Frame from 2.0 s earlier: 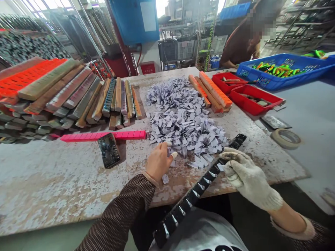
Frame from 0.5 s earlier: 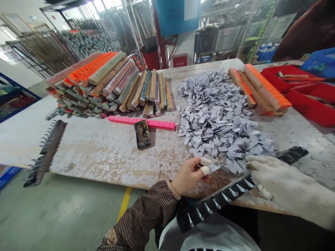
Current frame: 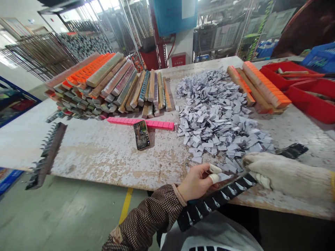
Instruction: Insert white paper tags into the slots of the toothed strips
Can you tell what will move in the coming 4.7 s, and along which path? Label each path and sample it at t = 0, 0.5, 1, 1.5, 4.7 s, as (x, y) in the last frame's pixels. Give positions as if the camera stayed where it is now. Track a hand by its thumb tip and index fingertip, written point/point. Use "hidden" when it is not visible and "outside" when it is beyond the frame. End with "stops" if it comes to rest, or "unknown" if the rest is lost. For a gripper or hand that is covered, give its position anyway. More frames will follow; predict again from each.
black toothed strip: hidden (245, 185) (247, 185) (236, 185) hidden
white paper tag: (224, 177) (227, 182) (229, 183) (228, 182) hidden
left hand: (225, 178)/(222, 175) (227, 184)/(227, 180) (225, 185)/(228, 181) (226, 182)/(227, 179) (184, 147)/(184, 144)

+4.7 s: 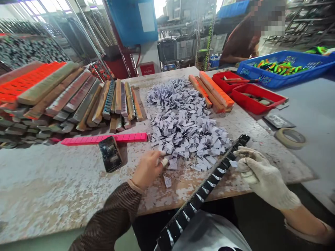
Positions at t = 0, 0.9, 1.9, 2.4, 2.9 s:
black toothed strip: hidden (205, 190) (201, 193) (209, 185) (199, 197)
white paper tag: hidden (176, 160) (212, 193) (223, 193) (226, 170)
left hand: (160, 159)/(160, 155) (175, 164)/(176, 159) (208, 196)/(191, 203) (219, 191)/(196, 200) (194, 163)/(190, 157)

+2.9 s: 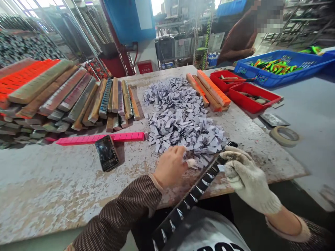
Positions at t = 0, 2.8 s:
left hand: (190, 162)/(187, 155) (213, 189)/(201, 196)

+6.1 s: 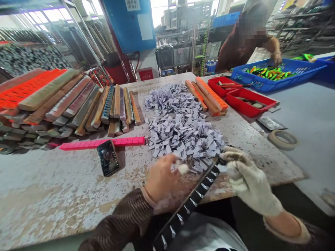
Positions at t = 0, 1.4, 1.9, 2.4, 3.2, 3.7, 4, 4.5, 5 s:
black toothed strip: (193, 201) hidden hidden (204, 185) (195, 197) (193, 199) (194, 199) (206, 184) (208, 178)
white paper tag: hidden (195, 171) (222, 212) (213, 193) (226, 156) hidden hidden hidden hidden
white paper tag: hidden hidden hidden hidden hidden (194, 162) (200, 168) (222, 196) (218, 184)
left hand: (178, 168)/(177, 163) (200, 178)/(195, 172) (232, 232)/(199, 226) (216, 200)/(203, 210) (169, 150)/(170, 146) (196, 164)/(190, 159) (202, 176)/(194, 184) (228, 204)/(201, 208) (209, 188)/(202, 196)

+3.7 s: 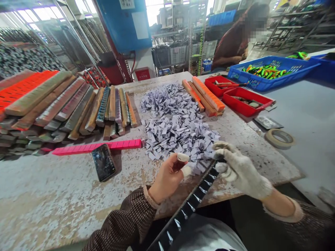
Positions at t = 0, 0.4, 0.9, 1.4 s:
black toothed strip: (191, 204) (191, 205) (204, 188) (206, 182)
white paper tag: (192, 166) (198, 173) (220, 202) (216, 188)
left hand: (193, 168)/(188, 162) (200, 180)/(192, 189) (226, 211)/(198, 215) (207, 193)/(200, 201)
right hand: (217, 159)/(213, 152) (208, 163)/(202, 158) (225, 194)/(218, 185) (226, 171)/(215, 159)

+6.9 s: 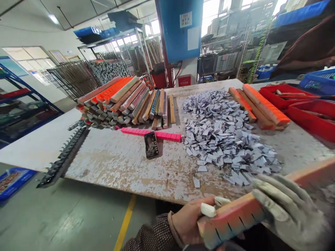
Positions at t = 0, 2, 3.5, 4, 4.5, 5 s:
teal-topped wooden toothed strip: (272, 197) hidden (282, 184) (281, 184) (276, 185) (271, 185)
white paper tag: hidden (240, 207) (240, 209) (245, 212) (237, 218) (228, 205)
left hand: (215, 207)/(231, 210) (239, 205)/(238, 206) (242, 213)/(233, 218) (248, 222)/(228, 225) (236, 225)/(222, 231) (220, 217)/(216, 203)

